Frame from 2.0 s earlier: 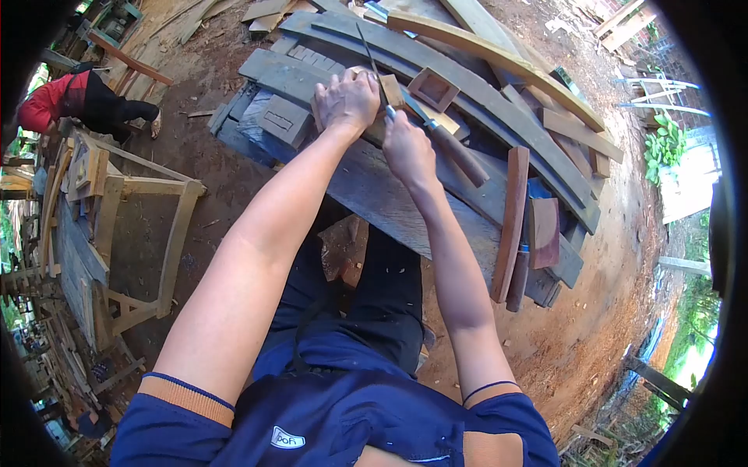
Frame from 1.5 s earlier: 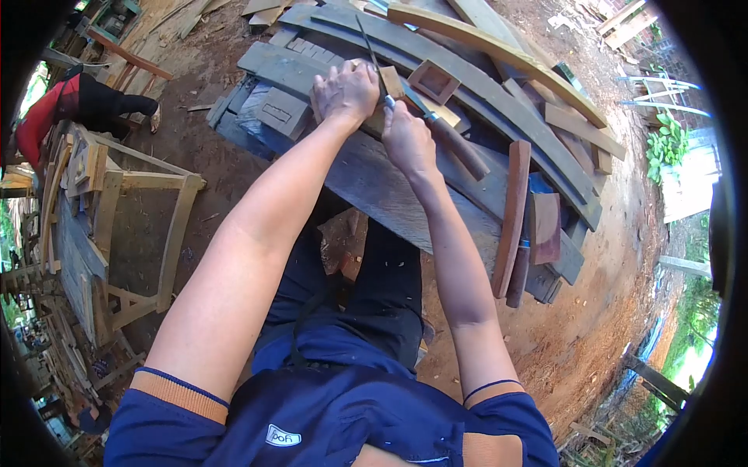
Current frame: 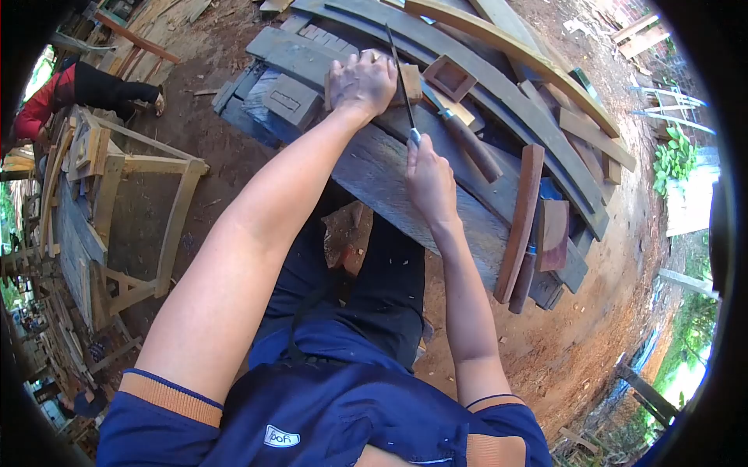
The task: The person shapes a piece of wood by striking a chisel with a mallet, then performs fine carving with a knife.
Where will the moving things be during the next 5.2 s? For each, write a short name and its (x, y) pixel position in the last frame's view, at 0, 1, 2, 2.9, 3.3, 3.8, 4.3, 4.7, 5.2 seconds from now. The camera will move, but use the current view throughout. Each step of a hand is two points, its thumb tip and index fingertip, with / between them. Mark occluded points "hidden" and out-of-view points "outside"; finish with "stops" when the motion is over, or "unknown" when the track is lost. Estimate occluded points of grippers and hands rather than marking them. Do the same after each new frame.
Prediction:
small hand saw with thin blade: (408, 107) (407, 94) (458, 107) (407, 103) (412, 121) (412, 110) (410, 119) (411, 101) (411, 108)
right hand: (408, 142)/(415, 147) (410, 126)/(417, 132) (453, 146)/(446, 158) (415, 135)/(424, 140) (419, 154)/(429, 159) (416, 142)/(423, 146) (417, 154)/(423, 161) (418, 132)/(425, 139) (417, 136)/(423, 142)

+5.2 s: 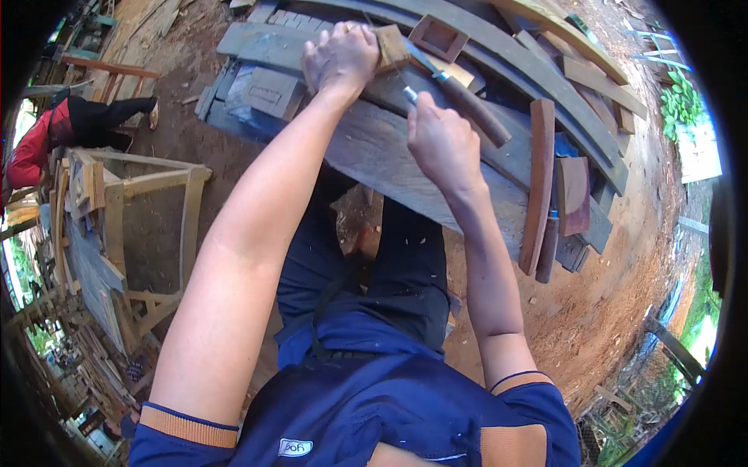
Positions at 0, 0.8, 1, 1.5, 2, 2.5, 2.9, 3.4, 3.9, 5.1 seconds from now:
small hand saw with thin blade: (401, 77) (398, 64) (392, 66) (391, 61) (396, 81) (391, 67) (393, 72) (385, 55) (382, 50) (389, 59)
right hand: (412, 107)/(421, 112) (406, 92)/(416, 100) (401, 97)/(411, 104) (397, 93)/(409, 100) (404, 118)/(416, 123) (397, 98)/(408, 103) (401, 106)/(411, 111) (399, 85)/(405, 89) (397, 80)/(401, 83) (399, 92)/(409, 100)

